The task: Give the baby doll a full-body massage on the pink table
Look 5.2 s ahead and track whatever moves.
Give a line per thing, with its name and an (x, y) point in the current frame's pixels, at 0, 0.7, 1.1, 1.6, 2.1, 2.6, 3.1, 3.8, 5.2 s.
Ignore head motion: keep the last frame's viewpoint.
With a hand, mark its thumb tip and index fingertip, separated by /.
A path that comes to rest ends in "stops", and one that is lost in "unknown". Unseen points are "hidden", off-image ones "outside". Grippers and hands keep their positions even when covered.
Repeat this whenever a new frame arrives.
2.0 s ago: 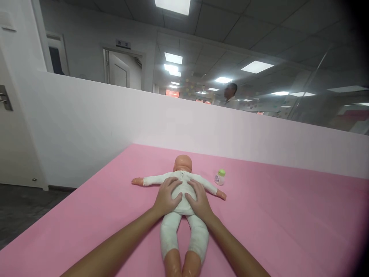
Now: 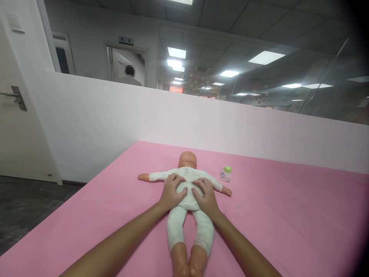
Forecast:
left hand: (186, 187)/(186, 182) (184, 186)/(183, 185) (185, 187)/(186, 182) (185, 182)/(179, 193) (186, 183)/(181, 194) (184, 183)/(180, 191) (180, 184)/(174, 191) (180, 184)/(175, 190) (181, 181)/(176, 187)
right hand: (194, 188)/(192, 184) (194, 189)/(194, 192) (192, 190)/(191, 180) (197, 186)/(198, 196) (197, 186)/(198, 198) (197, 187)/(193, 183) (194, 192)/(192, 193) stops

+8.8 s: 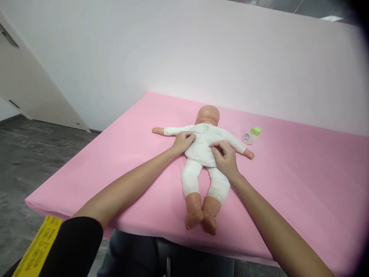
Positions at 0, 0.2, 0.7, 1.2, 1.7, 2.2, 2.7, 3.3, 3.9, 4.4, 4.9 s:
left hand: (195, 136)/(188, 141) (195, 136)/(188, 141) (194, 136)/(189, 141) (194, 136)/(188, 141) (194, 137)/(188, 142) (195, 136)/(188, 141) (194, 135)/(187, 140) (195, 134)/(188, 140) (198, 139)/(199, 139) (201, 142)/(203, 129) (200, 142)/(203, 133)
right hand: (214, 149)/(211, 148) (215, 148)/(211, 148) (214, 149)/(210, 149) (214, 149)/(210, 149) (214, 149)/(210, 149) (214, 148)/(210, 148) (214, 147)/(209, 147) (213, 146)/(210, 142) (206, 148)/(206, 140) (207, 148)/(210, 134) (206, 148)/(208, 135)

